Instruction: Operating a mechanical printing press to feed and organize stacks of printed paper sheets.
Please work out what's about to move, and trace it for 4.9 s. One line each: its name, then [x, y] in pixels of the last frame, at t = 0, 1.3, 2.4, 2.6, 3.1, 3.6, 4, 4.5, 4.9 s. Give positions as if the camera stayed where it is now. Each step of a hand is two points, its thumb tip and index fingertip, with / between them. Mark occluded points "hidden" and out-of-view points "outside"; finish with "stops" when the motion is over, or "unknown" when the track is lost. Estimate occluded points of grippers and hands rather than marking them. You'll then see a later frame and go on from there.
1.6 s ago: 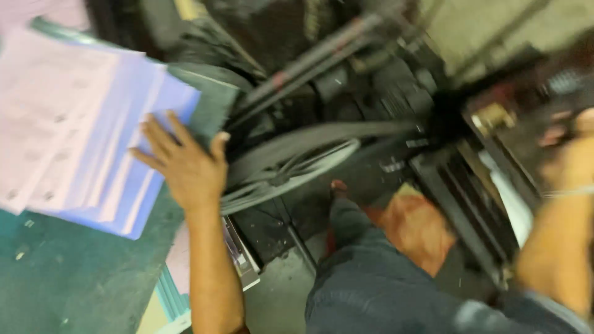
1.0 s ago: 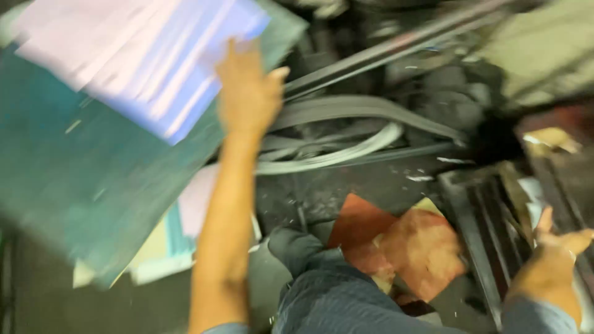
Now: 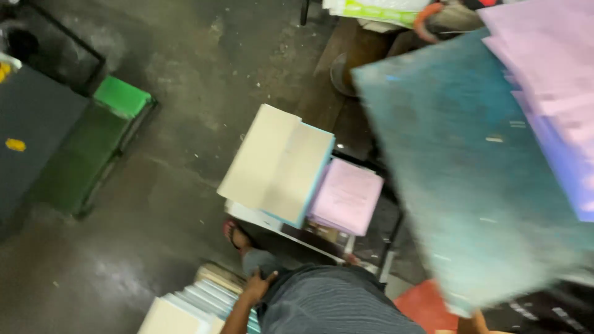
stool with white cushion: [381, 9] [381, 9] outside outside outside outside hidden hidden hidden
left hand: [278, 272]/[255, 267] [195, 123]/[189, 126] outside outside outside outside outside outside outside
right hand: [436, 274]/[433, 284] [342, 5]/outside outside outside outside outside outside outside outside

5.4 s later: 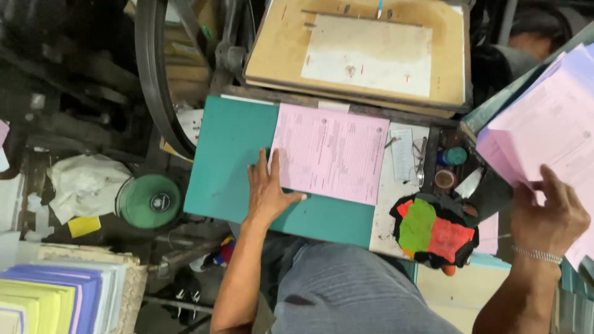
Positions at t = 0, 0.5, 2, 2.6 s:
pink printed sheet: [548, 144] [515, 149] [363, 41] hidden
pink printed sheet: hidden [548, 89] hidden [491, 111]
left hand: [302, 200]/[276, 149] [446, 174]/[448, 166] unknown
right hand: [534, 190]/[539, 172] [506, 204]/[498, 194] [407, 67]/[405, 62] [487, 160]/[516, 141]

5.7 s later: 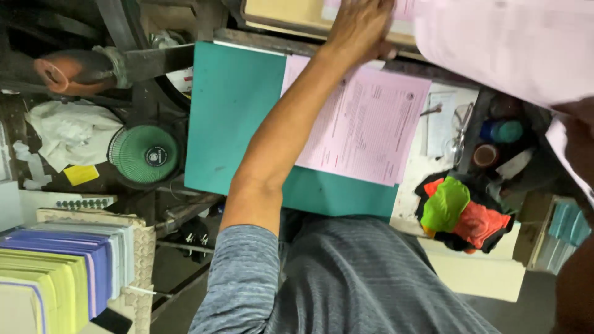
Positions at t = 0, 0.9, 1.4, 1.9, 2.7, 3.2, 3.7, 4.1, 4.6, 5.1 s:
pink printed sheet: [371, 9] [294, 111] [306, 130] [306, 130] hidden hidden hidden hidden hidden hidden
pink printed sheet: [506, 46] hidden hidden outside [325, 146] [342, 143] [342, 143] [342, 143] hidden hidden
pink printed sheet: hidden hidden hidden [500, 53] outside outside outside [395, 9] [302, 108] [339, 129]
pink printed sheet: hidden hidden hidden hidden hidden hidden [550, 138] [458, 8] outside outside
left hand: [395, 47]/[386, 17] [311, 154]/[313, 136] [485, 187]/[508, 176] [387, 47]/outside [296, 180]/[278, 139] [298, 178]/[279, 132] [346, 130]/[340, 93] [354, 65]/[360, 38] [291, 166]/[288, 139] [296, 175]/[276, 130]

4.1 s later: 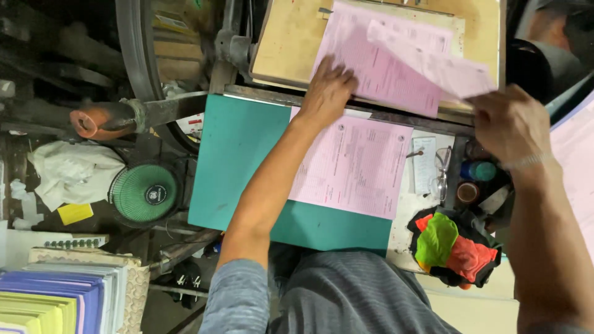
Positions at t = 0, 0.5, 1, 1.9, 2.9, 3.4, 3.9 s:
pink printed sheet: [381, 65] [314, 148] [346, 164] [346, 164] hidden hidden hidden
pink printed sheet: [432, 60] [388, 28] [384, 33] [376, 41] [349, 167] stops
pink printed sheet: [577, 158] [570, 155] [564, 153] [443, 82] hidden hidden [401, 28]
pink printed sheet: hidden hidden hidden [567, 170] [567, 170] [578, 178] hidden
left hand: [348, 104]/[352, 82] [296, 196]/[293, 171] [301, 204]/[282, 163] [370, 105]/[362, 62] [304, 215]/[284, 178] [308, 207]/[283, 166] [392, 88]/[385, 43]
right hand: [485, 104]/[471, 103] [417, 70]/[412, 48] [553, 223]/[564, 215] [487, 121]/[473, 123] [505, 201]/[547, 184] [562, 252]/[572, 248] unknown

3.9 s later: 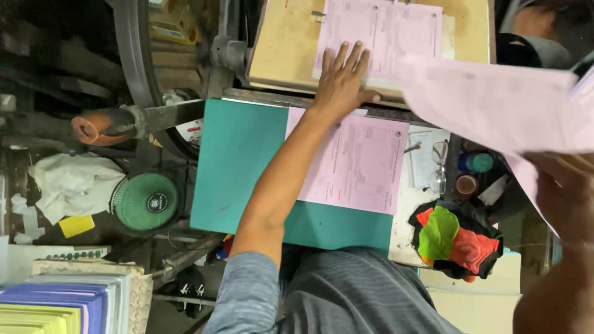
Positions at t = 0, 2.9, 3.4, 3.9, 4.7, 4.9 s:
press lever with orange handle: [102, 127] [86, 112] [97, 132] [107, 152] stops
pink printed sheet: hidden [351, 169] [351, 169] [329, 171] [333, 176] [333, 176]
pink printed sheet: hidden hidden hidden [434, 76] [368, 38] [366, 43]
left hand: [377, 96]/[366, 53] [75, 86]/[56, 83] unknown

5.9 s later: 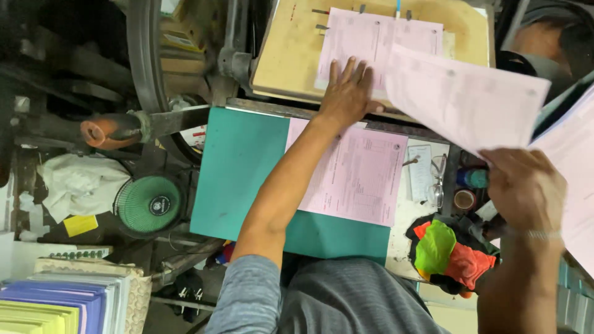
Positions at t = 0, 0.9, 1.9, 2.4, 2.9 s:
pink printed sheet: [376, 51] [340, 170] [340, 170] hidden hidden
pink printed sheet: [464, 102] hidden [376, 44] [343, 141] [345, 170]
pink printed sheet: [571, 162] [571, 162] [477, 118] [393, 43] hidden
left hand: [380, 108]/[371, 66] [310, 218]/[277, 173] [373, 115]/[362, 76] [307, 174]/[312, 160] [315, 218]/[291, 171]
right hand: [500, 157]/[484, 154] [455, 137]/[464, 122] [518, 178]/[501, 170] [432, 73]/[424, 71] [464, 167]/[480, 146]

